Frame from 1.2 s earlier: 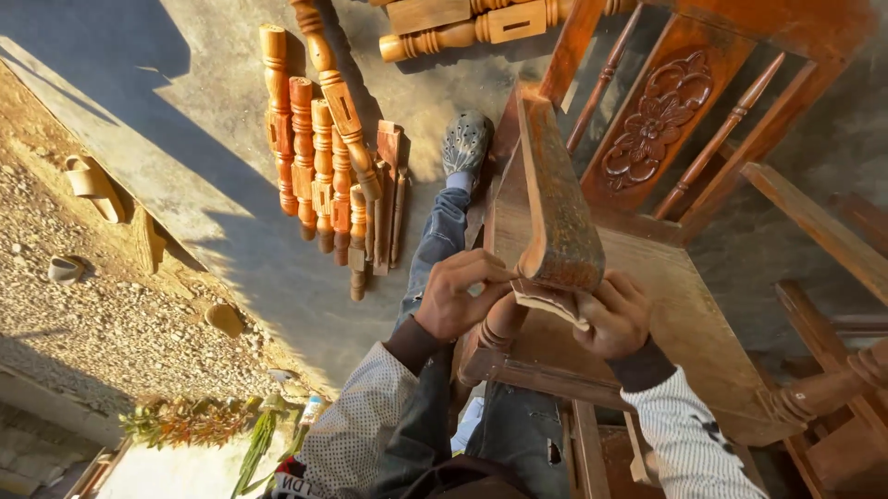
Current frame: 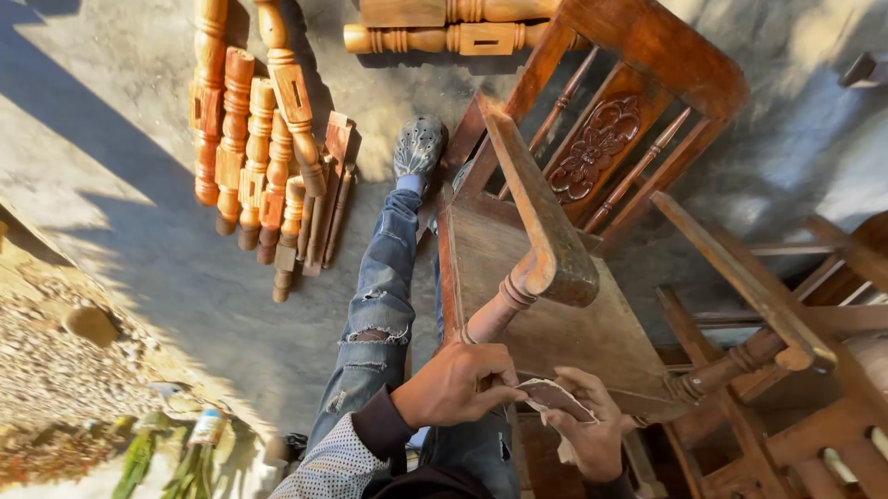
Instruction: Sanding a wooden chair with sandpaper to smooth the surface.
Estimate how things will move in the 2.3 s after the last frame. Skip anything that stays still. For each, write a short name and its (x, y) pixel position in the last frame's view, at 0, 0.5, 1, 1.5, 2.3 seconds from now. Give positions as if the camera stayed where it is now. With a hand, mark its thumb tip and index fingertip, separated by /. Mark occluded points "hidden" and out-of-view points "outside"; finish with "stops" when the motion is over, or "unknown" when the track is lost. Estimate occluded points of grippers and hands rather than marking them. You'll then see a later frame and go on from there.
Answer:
folded piece of sandpaper: (556, 399) (541, 345) (559, 330) (563, 331) (555, 338)
left hand: (516, 403)/(505, 398) (578, 276)/(576, 266) (631, 242)/(603, 249) (635, 245)/(603, 252) (633, 250)/(599, 255)
right hand: (554, 408)/(556, 378) (542, 342)/(555, 311) (560, 321)/(571, 292) (565, 318)/(575, 293) (554, 317)/(568, 295)

